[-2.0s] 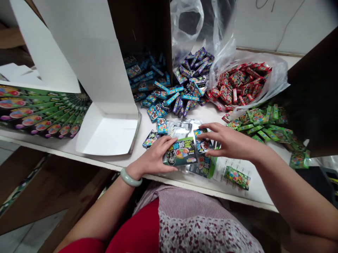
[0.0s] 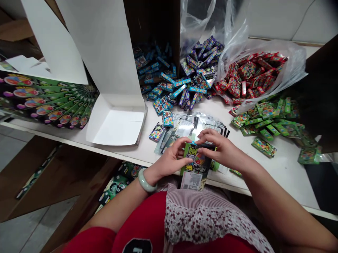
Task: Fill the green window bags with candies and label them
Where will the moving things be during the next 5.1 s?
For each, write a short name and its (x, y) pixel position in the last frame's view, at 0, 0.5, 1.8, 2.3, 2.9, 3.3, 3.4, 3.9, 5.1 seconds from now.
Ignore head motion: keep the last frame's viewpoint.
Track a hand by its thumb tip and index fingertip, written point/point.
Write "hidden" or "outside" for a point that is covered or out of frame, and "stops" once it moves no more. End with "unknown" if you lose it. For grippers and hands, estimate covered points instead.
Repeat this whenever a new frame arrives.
green window bag: (195, 166) (196, 159) (193, 160) (192, 160) (193, 160) (193, 159) (194, 159) stops
left hand: (194, 161)/(192, 143) (190, 155)/(188, 135) (188, 138)/(189, 134) (191, 136)/(189, 137) (192, 147)/(195, 142) (195, 146)/(196, 138) stops
right hand: (200, 150)/(197, 146) (210, 147)/(214, 136) (203, 143)/(206, 143) (199, 137)/(202, 140) (202, 135)/(202, 137) (202, 133)/(201, 136) (202, 133)/(201, 136) (201, 133)/(201, 135) (206, 142)/(206, 139)

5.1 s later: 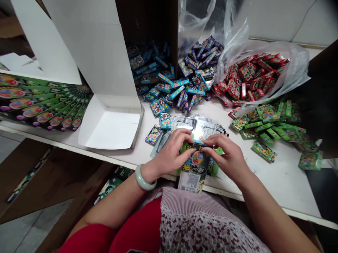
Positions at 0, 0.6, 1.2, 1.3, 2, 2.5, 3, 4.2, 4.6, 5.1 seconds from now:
green window bag: (193, 167) (192, 168) (192, 168) (192, 168) (197, 168) (202, 169) (203, 175) (196, 172) (103, 102) (117, 120)
left hand: (193, 150)/(194, 145) (187, 143)/(187, 141) (188, 149)/(188, 141) (187, 148)/(188, 143) (187, 147)/(187, 145) (193, 145)/(192, 144) (197, 151)/(197, 150) (194, 164)/(194, 152) (95, 120)/(95, 109) (120, 130)/(124, 123)
right hand: (204, 149)/(204, 146) (204, 148)/(204, 149) (204, 149)/(202, 149) (205, 149)/(202, 146) (240, 148)/(236, 144) (252, 158)/(251, 160) (210, 148)/(212, 151) (197, 147)/(199, 148) (199, 143)/(198, 143) (179, 161)/(181, 164)

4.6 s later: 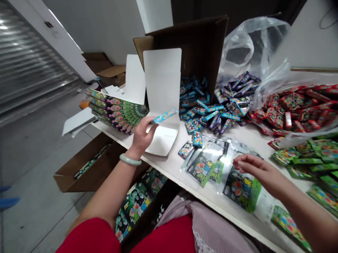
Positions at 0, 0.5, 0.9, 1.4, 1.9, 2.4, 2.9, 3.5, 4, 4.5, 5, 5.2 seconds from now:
green window bag: (164, 117) (162, 130) (162, 129) (164, 130) stops
green window bag: (203, 163) (203, 163) (203, 163) (203, 163) (203, 163) (203, 163) (213, 163) (230, 163) (219, 160) (224, 177) (244, 193) (248, 193)
left hand: (156, 128)/(158, 121) (162, 138)/(165, 134) (161, 135)/(164, 128) (162, 135)/(166, 128) (161, 133)/(166, 126) (163, 133)/(166, 125) (209, 173)/(206, 153) (218, 155)/(222, 151) (212, 150)/(214, 143) (217, 155)/(214, 143) (223, 166)/(225, 156) (219, 160)/(219, 162)
right hand: (236, 162)/(234, 163) (213, 176)/(213, 181) (212, 178)/(212, 182) (183, 162)/(176, 158) (171, 153)/(168, 154) (172, 163)/(163, 154) (211, 156)/(213, 142) (238, 157)/(236, 160) (239, 155)/(246, 136) (228, 182)/(225, 177) (251, 176)/(250, 164) (249, 174)/(244, 174)

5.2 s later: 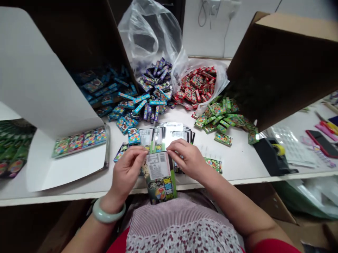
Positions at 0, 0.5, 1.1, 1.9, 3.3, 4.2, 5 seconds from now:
green window bag: (160, 176) (158, 180) (152, 182) (161, 175) (160, 175) (138, 151) (160, 145)
green candy pack: (223, 139) (223, 139) (223, 139) (223, 139) hidden (213, 128) (241, 138)
left hand: (144, 154)/(146, 156) (151, 157)/(148, 156) (146, 163)/(146, 161) (150, 155)/(152, 154) (160, 155)/(157, 154) (128, 134)/(124, 130) (145, 150)/(142, 141)
right hand: (169, 154)/(167, 156) (166, 156)/(168, 156) (164, 161)/(160, 162) (198, 143)/(196, 141) (159, 150)/(166, 152) (209, 133)/(207, 133) (238, 144)/(238, 141)

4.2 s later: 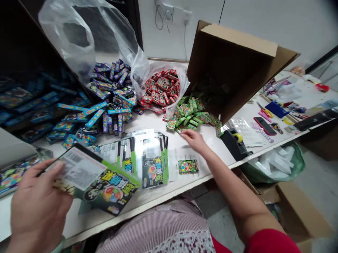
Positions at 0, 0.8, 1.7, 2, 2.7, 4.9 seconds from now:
green window bag: (92, 179) (128, 161) (141, 157) (135, 170) (136, 171) hidden
green candy pack: (182, 131) (209, 134) (183, 149) (161, 159) (160, 161) hidden
left hand: (72, 161)/(63, 157) (106, 173)/(102, 162) (134, 173)/(134, 147) (128, 189)/(127, 157) (130, 192)/(127, 159) unknown
right hand: (179, 136)/(177, 137) (208, 141)/(208, 138) (189, 163)/(179, 143) (167, 172)/(152, 157) (164, 170)/(151, 156) (153, 108)/(147, 106)

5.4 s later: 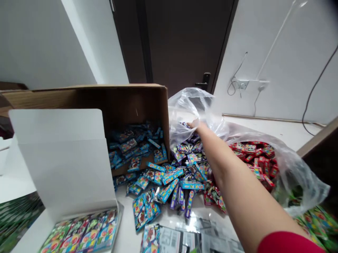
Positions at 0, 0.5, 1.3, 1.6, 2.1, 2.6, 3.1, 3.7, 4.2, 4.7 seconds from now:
purple candy pack: hidden (195, 149) outside (231, 250) (256, 247) stops
red candy pack: hidden hidden hidden hidden (238, 195) outside outside outside outside outside

